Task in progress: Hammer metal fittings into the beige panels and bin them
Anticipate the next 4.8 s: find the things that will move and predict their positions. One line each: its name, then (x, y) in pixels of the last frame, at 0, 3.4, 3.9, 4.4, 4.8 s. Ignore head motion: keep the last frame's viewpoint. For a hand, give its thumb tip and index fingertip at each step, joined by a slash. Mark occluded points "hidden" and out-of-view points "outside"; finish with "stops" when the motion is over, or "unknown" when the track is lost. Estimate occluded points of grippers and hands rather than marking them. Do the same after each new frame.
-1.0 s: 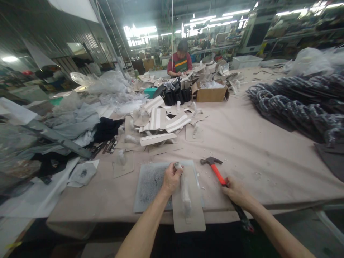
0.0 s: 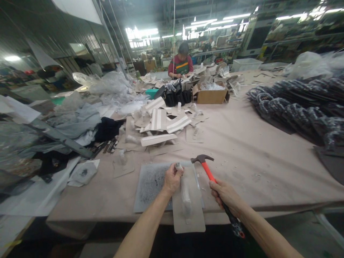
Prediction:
metal punch tool: (178, 168) hidden (165, 169) (177, 167) (179, 168)
beige panel with wrapped handle: (188, 199) (186, 192) (190, 202) stops
right hand: (208, 182)/(211, 187) (192, 189)/(193, 183) (185, 190)/(186, 181) (187, 187)/(187, 179) (223, 187)/(225, 183)

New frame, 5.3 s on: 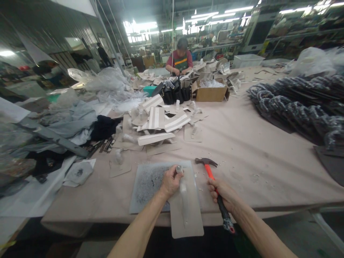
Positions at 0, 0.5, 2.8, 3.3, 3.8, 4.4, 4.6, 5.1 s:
red and black claw hammer: (215, 188) (217, 179) (221, 184) stops
metal punch tool: (179, 170) (181, 173) (154, 173) hidden hidden (164, 165) (169, 168) (169, 169)
beige panel with wrapped handle: (120, 162) (120, 162) (120, 162) (120, 158) (159, 169) (176, 200) (176, 201) (178, 202)
left hand: (182, 174)/(183, 172) (182, 175)/(184, 173) (156, 174)/(157, 170) unknown
right hand: (208, 180)/(209, 183) (211, 176)/(217, 183) (144, 149)/(145, 148) (107, 164)/(107, 162) (158, 167)/(159, 152) (177, 204)/(178, 187) (176, 205)/(177, 188) (216, 187)/(219, 179)

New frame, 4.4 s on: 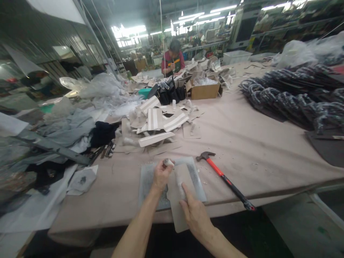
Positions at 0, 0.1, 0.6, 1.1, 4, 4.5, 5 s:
red and black claw hammer: (225, 178) (225, 178) (223, 178) (220, 181) (216, 179) stops
metal punch tool: (167, 163) (172, 166) (172, 167) (176, 166) hidden hidden hidden
left hand: (173, 165)/(172, 162) (177, 166)/(177, 164) (177, 168)/(176, 166) (178, 171)/(180, 169) unknown
right hand: (183, 200)/(183, 184) (183, 200)/(182, 185) (219, 179)/(221, 171) (214, 179)/(216, 180) unknown

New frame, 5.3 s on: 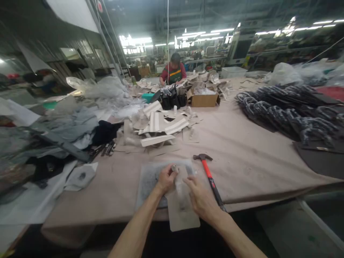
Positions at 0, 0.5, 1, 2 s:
metal punch tool: (174, 169) (162, 161) (163, 165) (177, 167)
beige panel with wrapped handle: (182, 197) (181, 205) (186, 196) (185, 197)
left hand: (178, 170)/(179, 168) (167, 160)/(166, 160) (169, 165)/(167, 163) (180, 169)/(181, 167)
right hand: (194, 193)/(184, 182) (187, 187)/(181, 184) (185, 188)/(186, 174) (210, 183)/(210, 181)

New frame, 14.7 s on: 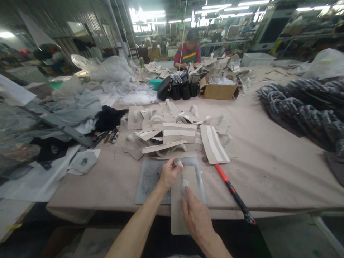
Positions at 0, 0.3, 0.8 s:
red and black claw hammer: (231, 188) (231, 188) (226, 176)
right hand: (185, 199)/(185, 188) (182, 199)/(183, 187) (213, 166)/(216, 155)

